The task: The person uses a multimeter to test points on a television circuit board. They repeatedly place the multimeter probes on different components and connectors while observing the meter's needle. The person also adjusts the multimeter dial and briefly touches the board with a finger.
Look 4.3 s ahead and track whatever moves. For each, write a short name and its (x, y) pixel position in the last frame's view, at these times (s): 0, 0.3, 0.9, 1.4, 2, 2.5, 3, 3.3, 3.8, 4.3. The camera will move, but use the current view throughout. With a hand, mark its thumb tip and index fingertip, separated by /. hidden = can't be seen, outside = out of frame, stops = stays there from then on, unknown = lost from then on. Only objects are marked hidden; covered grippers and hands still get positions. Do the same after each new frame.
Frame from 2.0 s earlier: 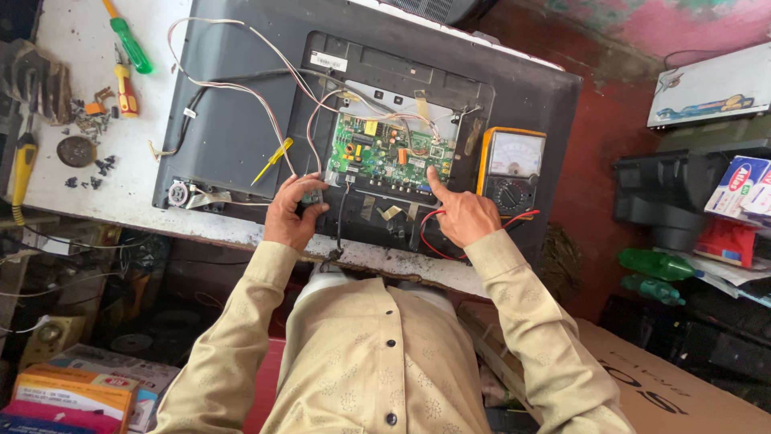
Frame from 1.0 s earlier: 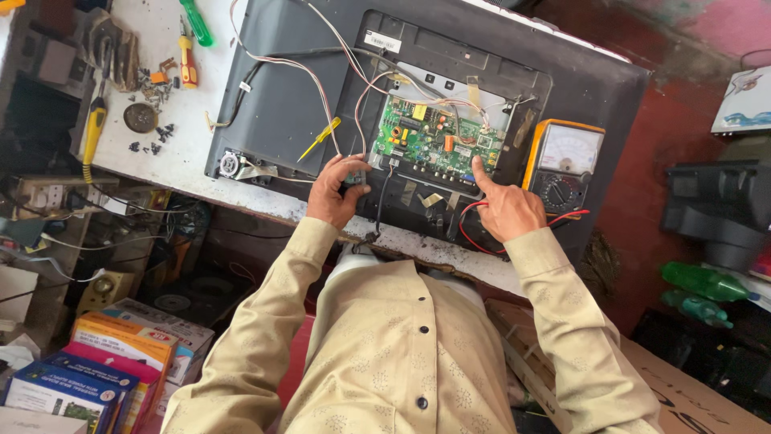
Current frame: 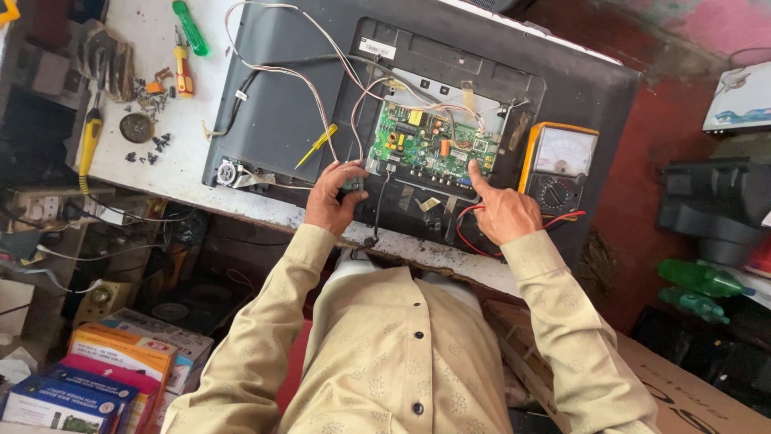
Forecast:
red multimeter probe: hidden hidden hidden hidden hidden (512, 195) (490, 217) (441, 199) (438, 137) (468, 186)
black multimeter probe: hidden hidden hidden hidden hidden (526, 191) (514, 219) (507, 216) (533, 150) (497, 185)
left hand: (367, 190)/(368, 169) (363, 189)/(366, 168) (361, 186)/(365, 165) (367, 188)/(370, 165) (374, 186)/(374, 165) (370, 197)/(373, 164) (463, 226)/(468, 198) (430, 196)/(427, 181) (432, 142)/(434, 124) (430, 190)/(455, 174)
right hand: (485, 208)/(471, 160) (483, 208)/(469, 159) (480, 206)/(467, 157) (483, 206)/(474, 159) (484, 206)/(478, 156) (540, 208)/(543, 187) (503, 233)/(511, 223) (508, 216)/(525, 212) (509, 162)/(525, 143) (484, 199)/(506, 168)

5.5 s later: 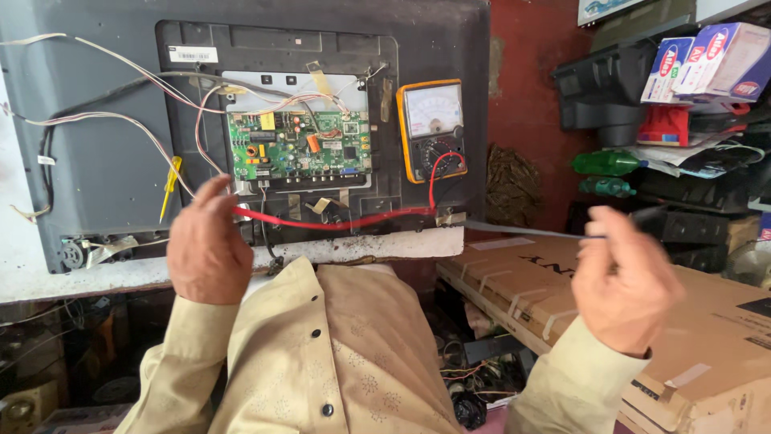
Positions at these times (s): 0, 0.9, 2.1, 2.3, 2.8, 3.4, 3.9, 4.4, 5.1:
red multimeter probe: (237, 211) (250, 206) (297, 127) (295, 124) (291, 124) stops
black multimeter probe: (595, 237) (394, 134) (342, 108) (335, 108) (325, 98) (316, 89) (307, 84) stops
left hand: (225, 218)/(234, 197) (255, 188)/(236, 179) (305, 123)/(298, 113) (304, 119)/(294, 112) (301, 120)/(291, 111) (299, 120)/(289, 111) stops
right hand: (609, 232)/(608, 221) (389, 143)/(396, 125) (330, 106)/(324, 94) (319, 104)/(315, 95) (310, 96)/(308, 88) (303, 91)/(306, 93) (300, 90)/(300, 84) stops

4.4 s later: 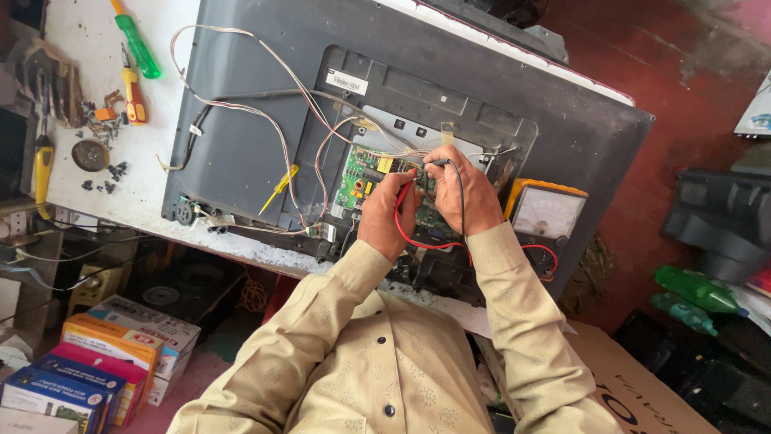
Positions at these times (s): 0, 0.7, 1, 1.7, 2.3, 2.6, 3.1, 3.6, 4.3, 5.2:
red multimeter probe: (405, 189) (404, 189) (405, 190) (403, 191) (388, 206) stops
black multimeter probe: (438, 163) (441, 163) (438, 164) (436, 165) (458, 195) (458, 197) (459, 182) (446, 170) (440, 169) (464, 173)
left hand: (413, 186)/(412, 176) (412, 185)/(412, 178) (413, 186)/(413, 178) (413, 186)/(412, 181) (395, 202)/(392, 196) (402, 197)/(398, 194) stops
right hand: (428, 166)/(431, 159) (430, 165)/(432, 161) (429, 166)/(432, 161) (428, 165)/(431, 160) (447, 187)/(444, 177) (446, 191)/(450, 182) (442, 177)/(443, 170) (429, 168)/(435, 165) (427, 166)/(433, 164) (446, 169)/(447, 164)

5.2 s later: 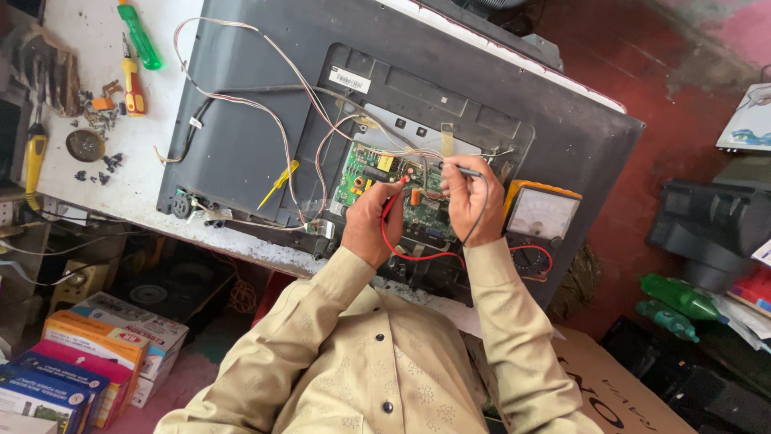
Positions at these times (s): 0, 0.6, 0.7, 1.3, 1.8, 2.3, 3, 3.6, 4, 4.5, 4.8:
red multimeter probe: (394, 198) (390, 220) (388, 219) (389, 213) (394, 205) (399, 205) (405, 259) (589, 269) (505, 299) (545, 285) (521, 246)
black multimeter probe: (465, 171) (455, 196) (449, 190) (448, 190) (448, 187) (446, 195) (396, 246) (340, 267) (402, 276) (432, 258) (433, 256)
left hand: (402, 194)/(399, 188) (397, 219)/(396, 207) (395, 219)/(393, 208) (395, 214)/(393, 205) (400, 207)/(398, 196) (406, 208)/(405, 195) (396, 258)/(389, 246) (357, 260)/(348, 252) (400, 282)/(421, 263) (440, 260)/(441, 249) (440, 259)/(440, 247)
right hand: (447, 167)/(449, 162) (445, 189)/(447, 178) (439, 183)/(441, 171) (436, 179)/(437, 172) (436, 179)/(437, 170) (436, 187)/(438, 175) (411, 266)/(404, 236) (630, 294)/(595, 262) (515, 316)/(501, 292) (556, 300)/(542, 280) (520, 246)/(514, 234)

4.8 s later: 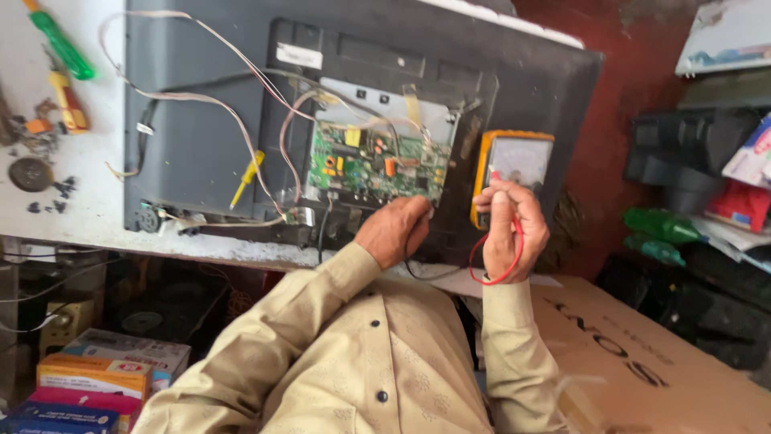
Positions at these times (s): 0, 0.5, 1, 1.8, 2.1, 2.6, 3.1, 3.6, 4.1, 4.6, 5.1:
red multimeter probe: (502, 193) (414, 134) (408, 137) (405, 135) (403, 134) (403, 134) (407, 134) (406, 135) (406, 135) (402, 137) (404, 141)
left hand: (426, 224)/(423, 212) (426, 222)/(421, 208) (424, 222)/(421, 206) (423, 221)/(420, 208) (423, 221)/(419, 207) (423, 222)/(418, 207) (423, 221)/(418, 207) (423, 222)/(420, 207) (423, 221)/(419, 206) (432, 224)/(434, 194) (433, 219)/(426, 207)
right hand: (501, 193)/(493, 183) (404, 133)/(403, 125) (399, 136)/(390, 126) (394, 132)/(392, 126) (391, 133)/(389, 127) (392, 132)/(389, 124) (396, 132)/(392, 126) (394, 134)/(392, 128) (393, 133)/(391, 127) (388, 135)/(387, 127) (394, 144)/(391, 132)

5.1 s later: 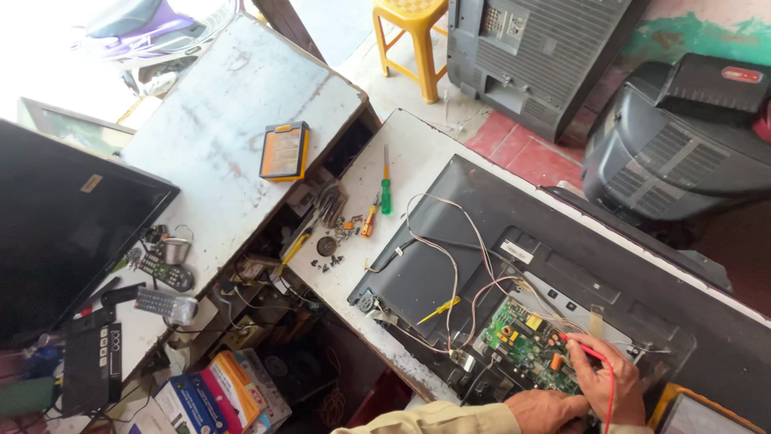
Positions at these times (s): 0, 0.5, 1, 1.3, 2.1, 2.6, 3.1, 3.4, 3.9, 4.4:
left hand: (595, 428)/(591, 413) (591, 433)/(584, 418) (579, 432)/(580, 412) stops

